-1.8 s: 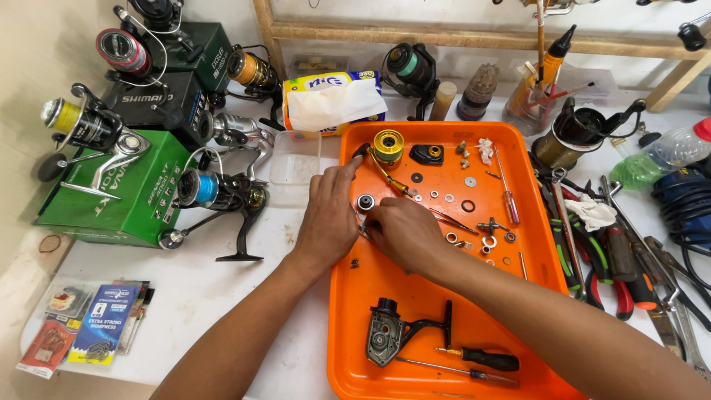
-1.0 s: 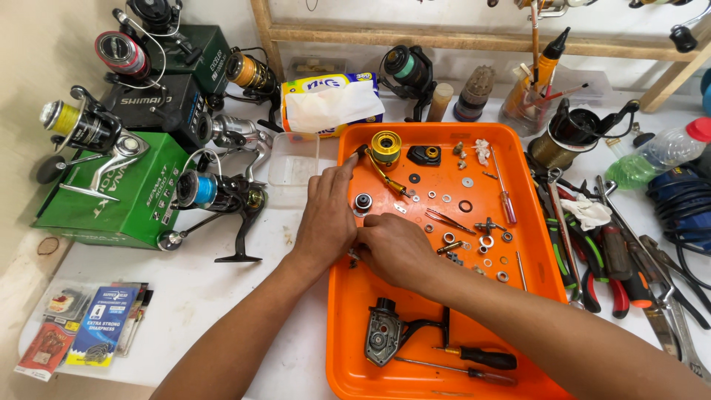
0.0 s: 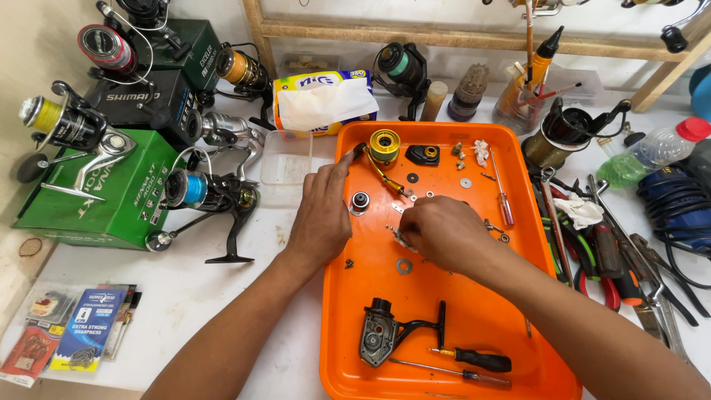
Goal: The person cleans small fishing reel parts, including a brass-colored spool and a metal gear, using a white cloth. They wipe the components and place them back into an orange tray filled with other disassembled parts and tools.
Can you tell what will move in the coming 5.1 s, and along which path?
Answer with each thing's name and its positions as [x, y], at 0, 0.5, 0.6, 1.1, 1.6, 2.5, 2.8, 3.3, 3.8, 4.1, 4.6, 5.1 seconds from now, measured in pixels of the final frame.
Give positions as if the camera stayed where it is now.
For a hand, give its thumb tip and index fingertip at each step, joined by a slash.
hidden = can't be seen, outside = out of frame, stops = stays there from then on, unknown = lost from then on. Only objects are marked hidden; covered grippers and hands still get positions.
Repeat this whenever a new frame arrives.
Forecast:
dirty gray crumpled tissue: [400, 237] [415, 197] [429, 202] [405, 201] [438, 222] [508, 266] [500, 283] [511, 298] [535, 289] [533, 283] [496, 302] [481, 312]
left hand: [334, 201]/[353, 151] [340, 198]/[353, 154] [341, 198]/[354, 155] [351, 196]/[357, 159] [353, 196]/[358, 160] [440, 289]/[454, 265] [460, 275]/[460, 262] [482, 239]/[482, 233] [494, 234]/[497, 221] [487, 236]/[496, 222] [485, 232]/[504, 220] [495, 222]/[510, 209]
right hand: [411, 233]/[410, 236] [426, 200]/[423, 194] [433, 197]/[430, 192] [416, 218]/[425, 213] [418, 217]/[426, 219] [522, 268]/[525, 263] [510, 281]/[510, 278] [526, 299]/[526, 293] [558, 287]/[552, 282] [556, 282]/[552, 277] [514, 301]/[511, 298] [510, 283]/[515, 279]

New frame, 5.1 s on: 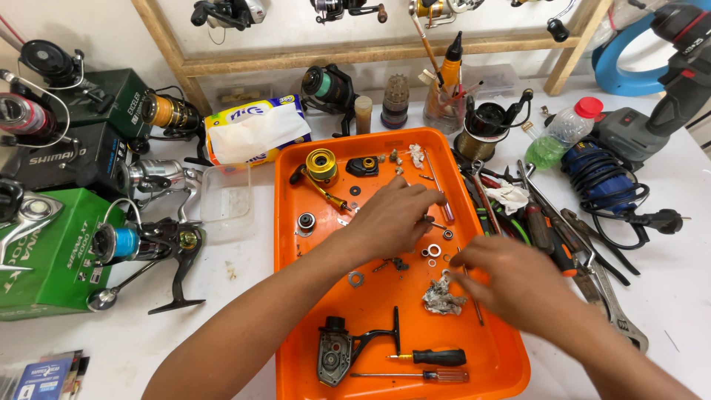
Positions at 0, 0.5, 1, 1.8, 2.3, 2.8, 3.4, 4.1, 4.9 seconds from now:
metal drive gear with axle: [428, 220] [406, 222] [405, 237] [402, 260] [398, 259] [397, 251] [395, 253] [398, 260] [402, 277]
left hand: [429, 220]/[442, 205] [408, 231]/[408, 200] [410, 252]/[409, 214] [406, 274]/[406, 251] [402, 270]/[403, 246] [402, 268]/[404, 237] [403, 267]/[400, 235] [403, 278]/[399, 249] [404, 296]/[404, 262]
right hand: [450, 277]/[457, 271] [416, 245]/[412, 234] [420, 244]/[415, 238] [412, 263]/[422, 278] [433, 262]/[430, 292] [415, 240]/[421, 261] [401, 240]/[411, 264] [400, 258]/[416, 270] [407, 266]/[416, 285]

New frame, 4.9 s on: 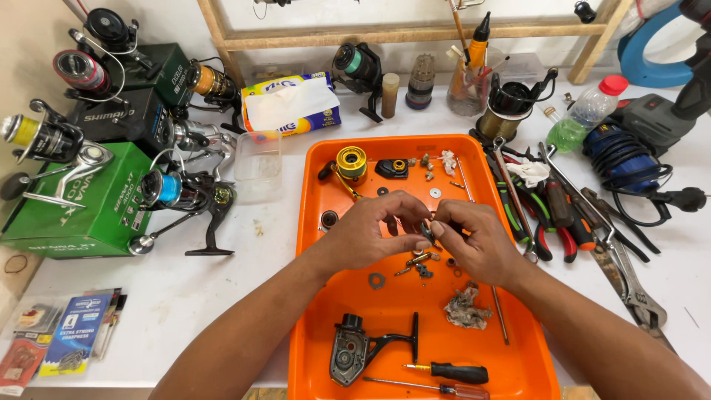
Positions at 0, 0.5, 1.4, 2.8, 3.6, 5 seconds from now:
metal drive gear with axle: [427, 228] [416, 213] [412, 211] [414, 217] [415, 215] [454, 219]
left hand: [427, 245]/[429, 216] [422, 232]/[421, 196] [417, 224]/[414, 195] [417, 233]/[417, 204] [414, 227]/[416, 200] [390, 192]/[392, 178]
right hand: [432, 218]/[438, 239] [425, 207]/[429, 219] [429, 207]/[422, 211] [428, 215]/[423, 222] [430, 213]/[425, 216] [460, 217]/[461, 203]

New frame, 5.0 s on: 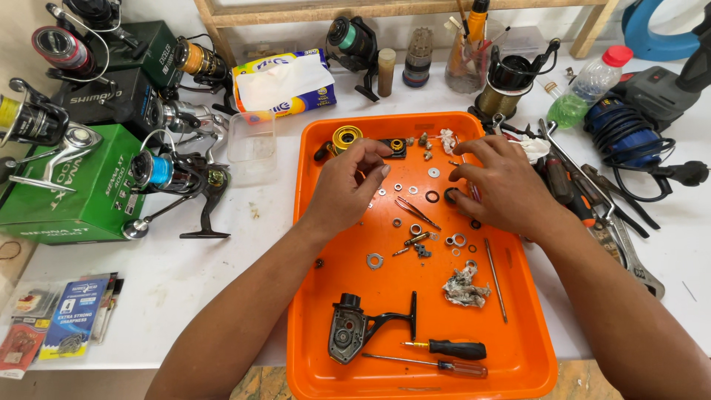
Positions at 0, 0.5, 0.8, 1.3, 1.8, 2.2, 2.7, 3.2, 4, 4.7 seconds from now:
black rubber O-ring: [432, 197] [432, 197] [432, 197] [431, 197] [421, 200] [415, 198] [407, 194] [412, 195] [424, 200] [425, 201]
left hand: [386, 168]/[388, 154] [370, 158]/[374, 142] [376, 167]/[382, 154] [379, 167]/[384, 158] [402, 194]/[409, 184] [410, 200]/[412, 197] [402, 196]/[399, 194] [411, 191]/[407, 189] [388, 166]/[385, 168] [431, 236]/[428, 232]
right hand: [458, 194]/[458, 180] [446, 193]/[443, 185] [446, 197]/[443, 188] [438, 203]/[439, 197] [427, 204]/[429, 198] [421, 208]/[420, 206] [417, 202]/[417, 189] [417, 192]/[419, 193] [423, 194]/[427, 182] [420, 192]/[424, 180]

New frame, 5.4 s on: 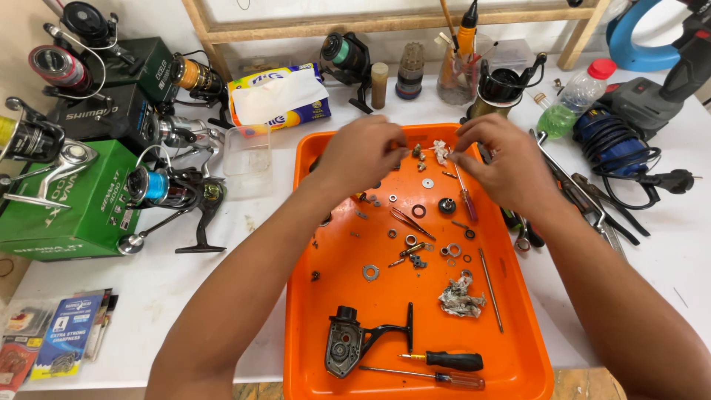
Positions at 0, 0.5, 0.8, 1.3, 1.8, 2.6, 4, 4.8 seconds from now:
white tissue cloth: [525, 158] [532, 157] [543, 139] [404, 192] [379, 212] [383, 225] [379, 221] [387, 200]
thin small metal washer: [451, 154] [543, 119] [550, 121] hidden hidden hidden hidden [417, 173]
left hand: [402, 152]/[400, 149] [543, 176]/[523, 147] [527, 129]/[526, 131] [392, 199]/[397, 190] [393, 221]/[389, 200] [394, 231]/[389, 216] [383, 224]/[383, 213] [390, 196]/[392, 187]
right hand: [454, 157]/[459, 148] [547, 120]/[562, 116] [554, 122]/[571, 119] [420, 199]/[424, 188] [398, 215]/[394, 208] [395, 235]/[393, 214] [398, 231]/[395, 214] [420, 175]/[421, 170]

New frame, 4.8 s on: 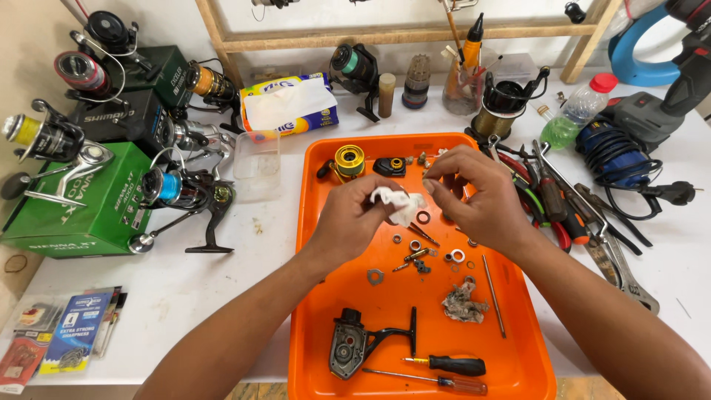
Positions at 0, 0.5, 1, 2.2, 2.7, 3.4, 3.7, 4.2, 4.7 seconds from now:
white tissue cloth: [398, 204] [398, 218] [396, 219] [371, 189] [365, 186] [368, 183] [370, 186] [380, 198] [387, 204]
thin small metal washer: [425, 180] [413, 206] hidden [423, 197] hidden hidden hidden hidden hidden
left hand: [398, 202]/[401, 193] [401, 212]/[409, 204] [401, 219]/[402, 208] [373, 184]/[374, 179] [370, 180]/[370, 168] [365, 185]/[364, 174] [370, 191]/[370, 177] [370, 193]/[382, 184] [388, 203]/[383, 187]
right hand: [429, 182]/[429, 177] [413, 208]/[416, 201] [415, 211]/[418, 206] [430, 195]/[432, 191] [415, 202]/[413, 193] [402, 211]/[406, 201] [407, 196]/[411, 186] [401, 196]/[402, 187] [397, 207]/[390, 195]

